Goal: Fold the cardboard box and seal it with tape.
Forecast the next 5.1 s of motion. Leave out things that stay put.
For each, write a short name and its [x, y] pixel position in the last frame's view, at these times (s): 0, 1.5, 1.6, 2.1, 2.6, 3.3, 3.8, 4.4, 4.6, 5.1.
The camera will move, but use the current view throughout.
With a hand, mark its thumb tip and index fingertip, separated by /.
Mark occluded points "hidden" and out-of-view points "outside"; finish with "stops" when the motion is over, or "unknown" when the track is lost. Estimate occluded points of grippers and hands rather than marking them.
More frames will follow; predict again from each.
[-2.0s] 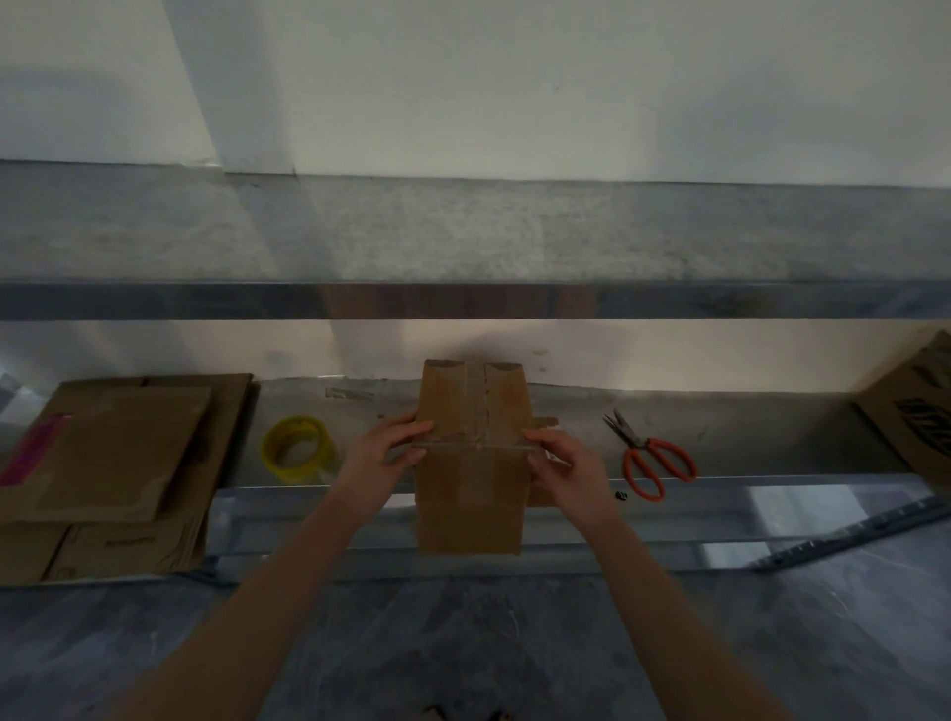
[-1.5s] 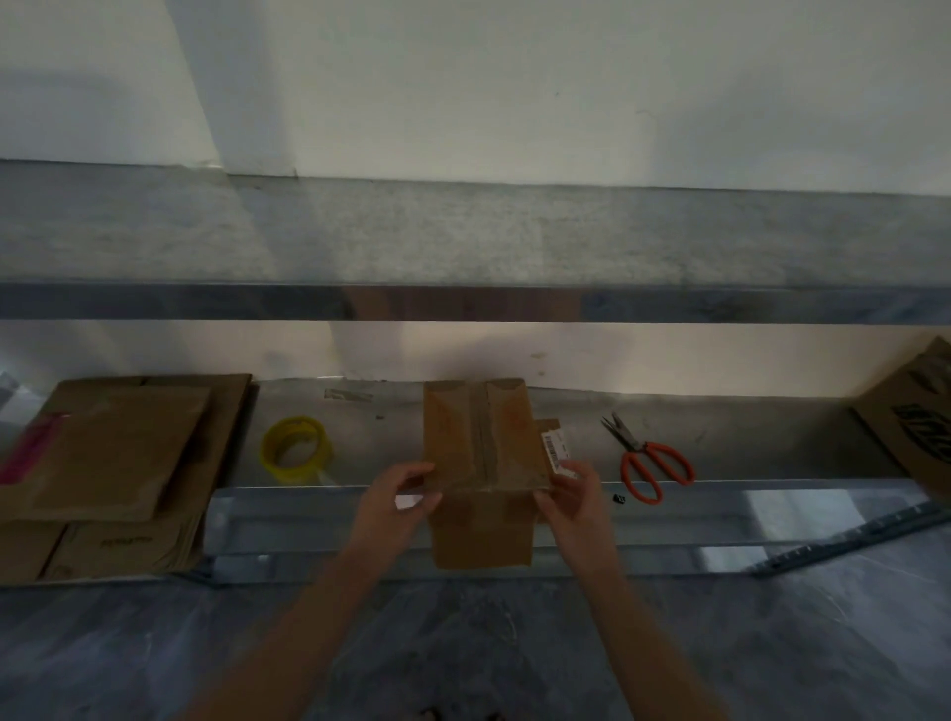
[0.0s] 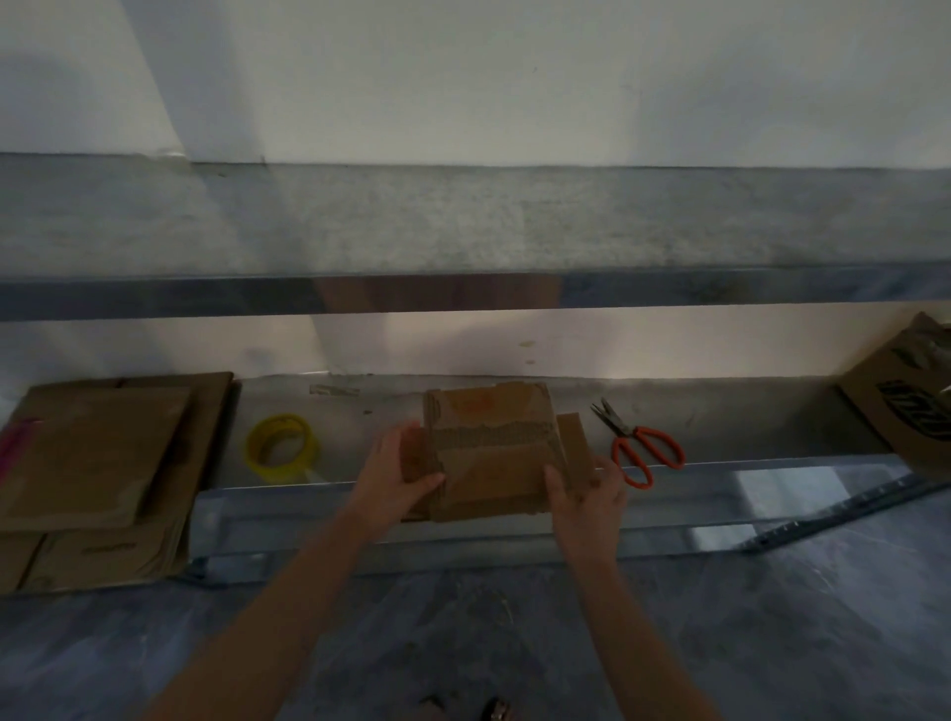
small brown cardboard box with white label: [492, 453] [458, 462] stops
yellow roll of packing tape: [281, 447] [281, 447] [281, 447] [281, 447] [281, 447] [253, 450] [251, 532] [357, 596] [361, 592] [348, 562]
left hand: [445, 476]/[422, 425] [437, 501]/[406, 436] [437, 508]/[406, 440] [343, 526]/[335, 474] [241, 512]/[251, 483] [213, 478]/[246, 473] [231, 581]/[258, 538] [351, 617]/[366, 586] [350, 615]/[364, 579] [370, 588]/[368, 543]
right hand: [540, 467]/[585, 447] [477, 501]/[509, 433] [480, 509]/[514, 436] [389, 529]/[387, 465] [299, 490]/[331, 453] [320, 479]/[318, 482] [322, 554]/[324, 553] [442, 587]/[432, 584] [430, 585]/[432, 587] [461, 563]/[463, 560]

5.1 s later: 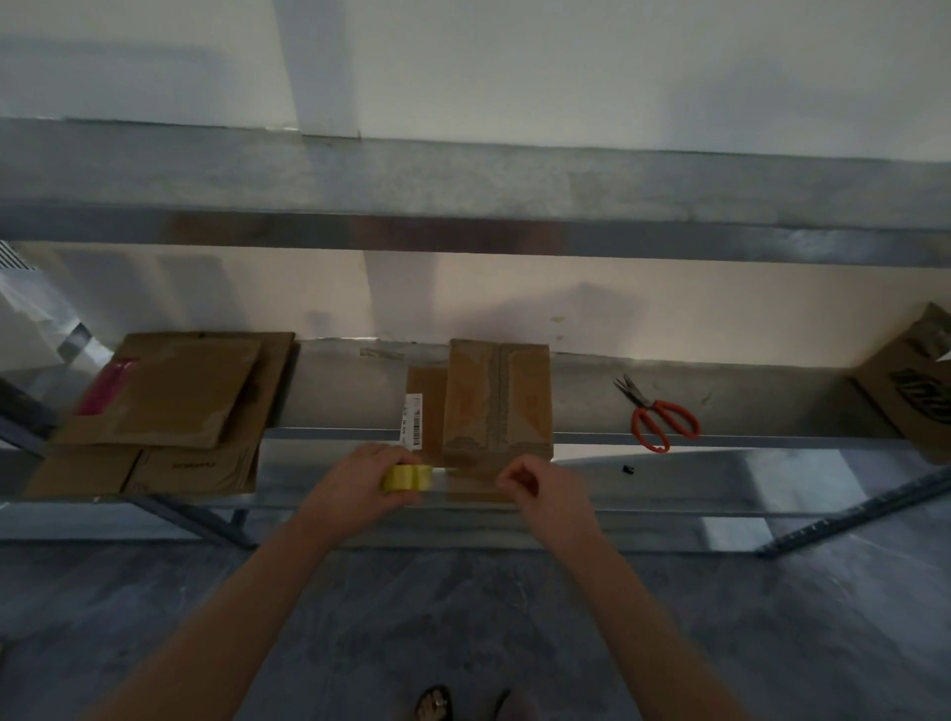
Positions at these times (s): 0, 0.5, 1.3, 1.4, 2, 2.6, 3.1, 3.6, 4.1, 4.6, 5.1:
small brown cardboard box with white label: [495, 415] [495, 415] [495, 415] [495, 415] [495, 415] [487, 387] [488, 385] [481, 385] [480, 378] [481, 384] [485, 415]
yellow roll of packing tape: [401, 477] [396, 472] [391, 465] [390, 462] [397, 458] [396, 459] [395, 443] [386, 431] [383, 432] [379, 441] [387, 457]
left hand: [420, 497]/[419, 462] [425, 469]/[415, 442] [425, 466]/[423, 441] [423, 463]/[422, 439] [432, 453]/[431, 421] [430, 451]/[426, 403] [423, 450]/[422, 425] [414, 432]/[411, 425] [407, 430]/[409, 419] [399, 438]/[403, 414] [409, 450]/[412, 426]
right hand: [499, 483]/[500, 480] [533, 456]/[537, 453] [561, 462]/[565, 461] [559, 456]/[564, 457] [555, 442]/[559, 438] [543, 433]/[539, 419] [528, 409]/[542, 373] [521, 414]/[531, 373] [520, 410]/[527, 368] [503, 425]/[531, 371] [513, 439]/[539, 392]

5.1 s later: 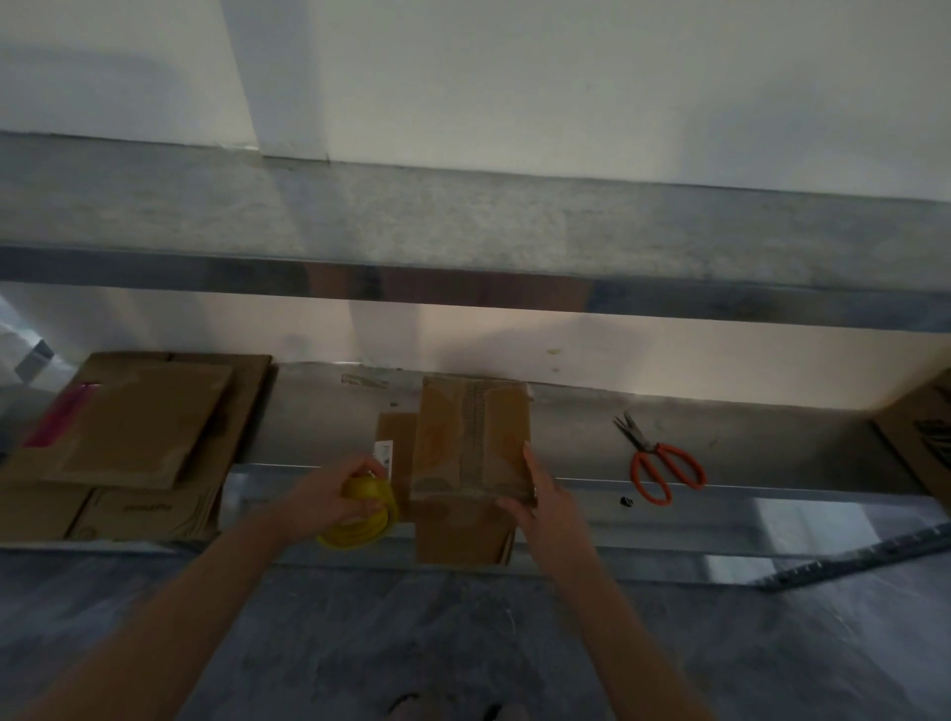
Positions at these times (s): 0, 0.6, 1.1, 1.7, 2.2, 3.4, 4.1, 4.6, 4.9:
yellow roll of packing tape: [357, 511] [348, 496] [357, 502] [360, 496] [349, 489] [326, 476] [324, 475] [308, 471] [303, 467]
red-handled scissors: [655, 456] [655, 456] [653, 453] [651, 452] [551, 554] [386, 551] [394, 526] [395, 529] [381, 540]
left hand: [382, 504]/[386, 476] [372, 489]/[382, 461] [388, 496]/[389, 465] [381, 488]/[389, 463] [377, 482]/[392, 457] [362, 469]/[377, 448] [361, 463]/[372, 444] [347, 467]/[356, 445] [342, 466]/[350, 448]
right hand: [497, 495]/[528, 440] [483, 489]/[516, 428] [642, 477]/[646, 460] [666, 461]/[671, 463] [541, 580]/[560, 549] [359, 540]/[370, 539] [389, 532]/[384, 535] [386, 544]/[381, 543] [352, 511]/[369, 522]

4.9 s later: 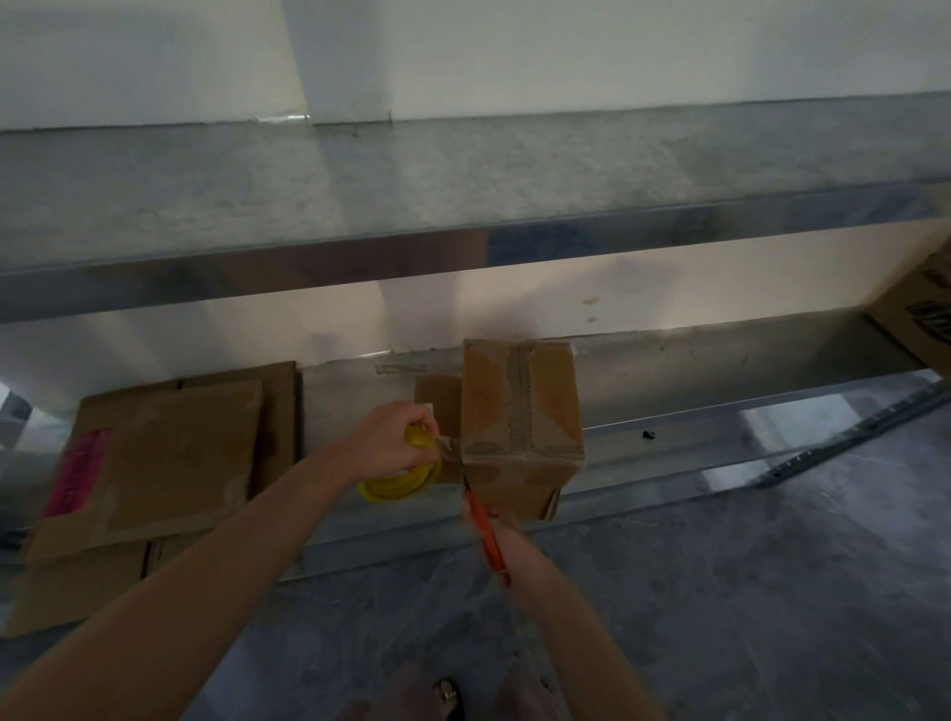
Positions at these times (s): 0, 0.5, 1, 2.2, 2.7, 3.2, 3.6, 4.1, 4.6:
yellow roll of packing tape: [400, 464] [392, 464] [385, 453] [356, 437] stops
red-handled scissors: [480, 519] [496, 524] [516, 505] [524, 494] [524, 492] [525, 492] [524, 492] [536, 499] [724, 466]
left hand: [436, 454]/[437, 434] [426, 451]/[430, 432] [411, 451]/[406, 428] [381, 474]/[386, 455] [372, 483]/[396, 457] [374, 482]/[402, 458] [355, 492]/[394, 478] [513, 461]/[507, 412] [531, 473]/[509, 410]
right hand: [457, 497]/[464, 505] [484, 520]/[479, 516] [499, 511]/[516, 490] [518, 506]/[533, 484] [517, 502]/[534, 481] [518, 502]/[533, 480] [517, 503]/[533, 483] [537, 506]/[536, 482] [705, 480]/[712, 450]

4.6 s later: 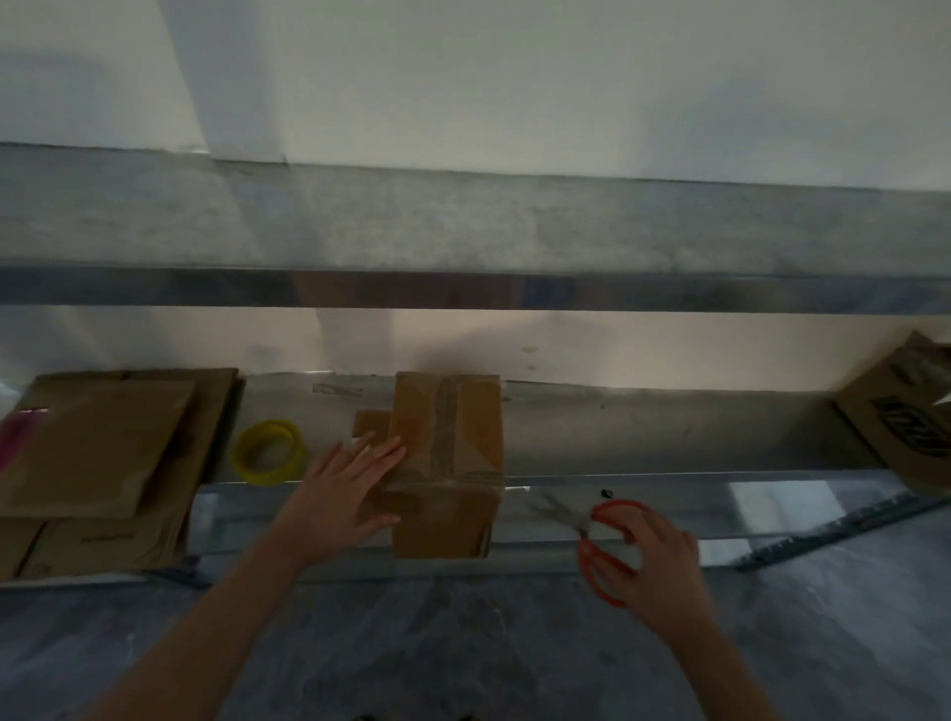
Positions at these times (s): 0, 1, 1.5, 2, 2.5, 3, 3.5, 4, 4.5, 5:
red-handled scissors: [599, 538] [598, 449] stops
left hand: [402, 513]/[402, 446] [399, 495]/[395, 437] [367, 466]/[377, 467] [368, 488]/[380, 470] [412, 482]/[399, 438] [435, 479]/[411, 435] [384, 498]/[412, 448] [400, 494]/[417, 450] [424, 494]/[394, 420] [429, 516]/[383, 443]
right hand: [584, 550]/[598, 519] [484, 501]/[504, 454] [485, 503]/[503, 452] [480, 509]/[504, 453] [463, 486]/[485, 452] [458, 488]/[490, 451] [497, 499]/[487, 454] [484, 492]/[484, 453] [491, 476]/[496, 475] [500, 458]/[454, 482]

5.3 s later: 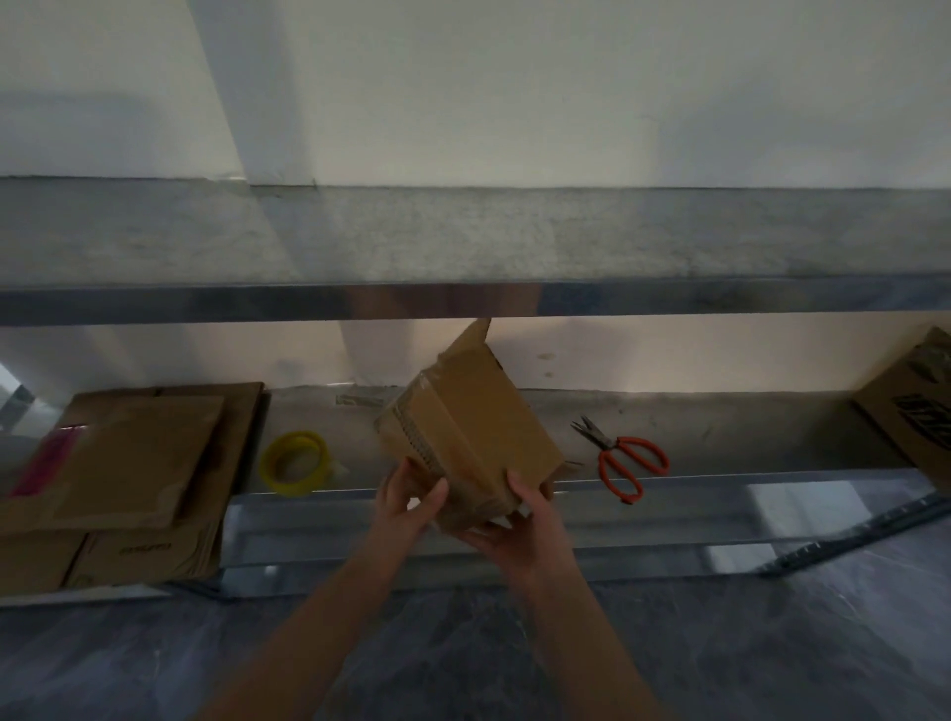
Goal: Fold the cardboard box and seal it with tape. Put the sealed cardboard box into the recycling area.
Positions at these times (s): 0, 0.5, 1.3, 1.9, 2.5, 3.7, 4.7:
small brown cardboard box with white label: [468, 437] [464, 455] [480, 476] [670, 508] outside outside outside
left hand: [452, 482]/[422, 443] [426, 451]/[392, 417] [425, 487]/[400, 427] [531, 512]/[541, 439] [898, 547]/[841, 480] [940, 480]/[903, 433] [613, 555]/[583, 510]
right hand: [498, 474]/[508, 457] [520, 487]/[545, 451] [487, 523]/[585, 437] [619, 552]/[757, 490] outside outside [675, 557]/[658, 507]

